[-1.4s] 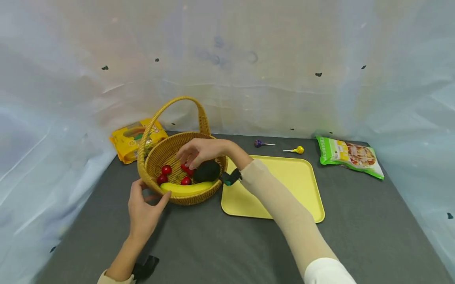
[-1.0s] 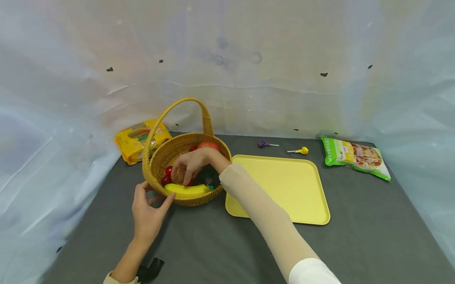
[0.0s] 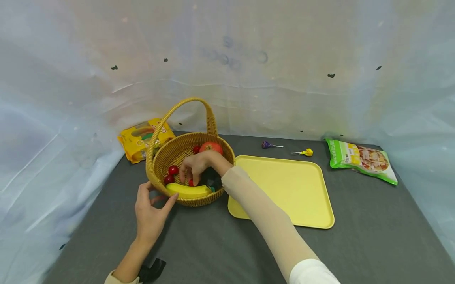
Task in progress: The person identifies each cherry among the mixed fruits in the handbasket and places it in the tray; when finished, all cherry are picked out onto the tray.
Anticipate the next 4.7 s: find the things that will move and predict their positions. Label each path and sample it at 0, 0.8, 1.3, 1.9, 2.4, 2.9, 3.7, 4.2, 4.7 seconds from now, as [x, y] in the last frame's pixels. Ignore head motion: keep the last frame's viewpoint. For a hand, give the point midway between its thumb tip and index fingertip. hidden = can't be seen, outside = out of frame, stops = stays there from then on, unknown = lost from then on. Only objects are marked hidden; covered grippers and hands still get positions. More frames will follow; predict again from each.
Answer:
red cherry: [192, 183] [247, 153] [251, 162] stops
dark red cherry: [193, 168] [193, 168] [193, 168] [193, 168] [193, 168] [192, 168] [191, 170] [270, 157] [275, 164]
right hand: [184, 184] [240, 153] [245, 163] [229, 144] [176, 166] [178, 180] [188, 172] [263, 159] [270, 164]

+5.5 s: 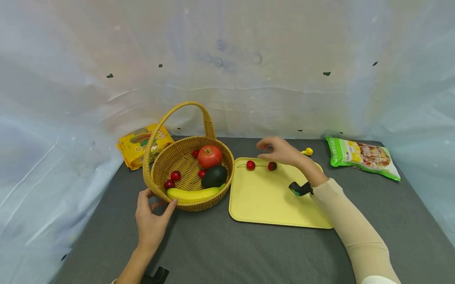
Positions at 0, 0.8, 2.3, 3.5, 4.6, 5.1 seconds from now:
red cherry: [196, 154] hidden [195, 165] [297, 168] stops
right hand: [253, 154] [166, 158] [189, 170] [292, 167] [172, 181] [179, 190]

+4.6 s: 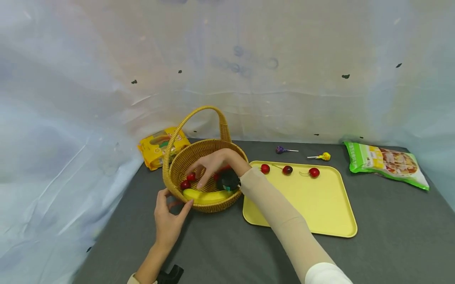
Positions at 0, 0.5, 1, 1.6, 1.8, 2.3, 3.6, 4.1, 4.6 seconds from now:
red cherry: [217, 177] [212, 181] [206, 185] [261, 181] [269, 185] stops
red cherry: [191, 177] [191, 177] [191, 177] [191, 177] [191, 177] [191, 177] [195, 183] [202, 187] [253, 160]
right hand: [188, 182] [194, 190] [201, 188] [257, 183] [264, 187] [260, 191] [188, 181] [194, 189] [243, 164]

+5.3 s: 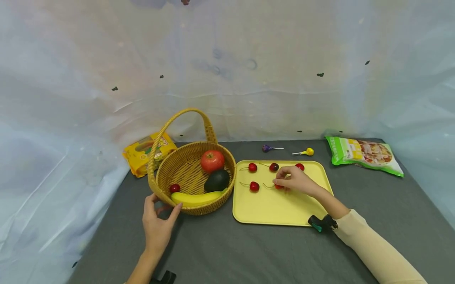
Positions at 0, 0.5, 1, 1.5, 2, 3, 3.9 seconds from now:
dark red cherry: [175, 189] [175, 189] [175, 189] [175, 189] [175, 189] [247, 170] [303, 184]
right hand: [273, 182] [274, 186] [274, 185] [207, 164] [167, 185] [239, 179] [298, 186]

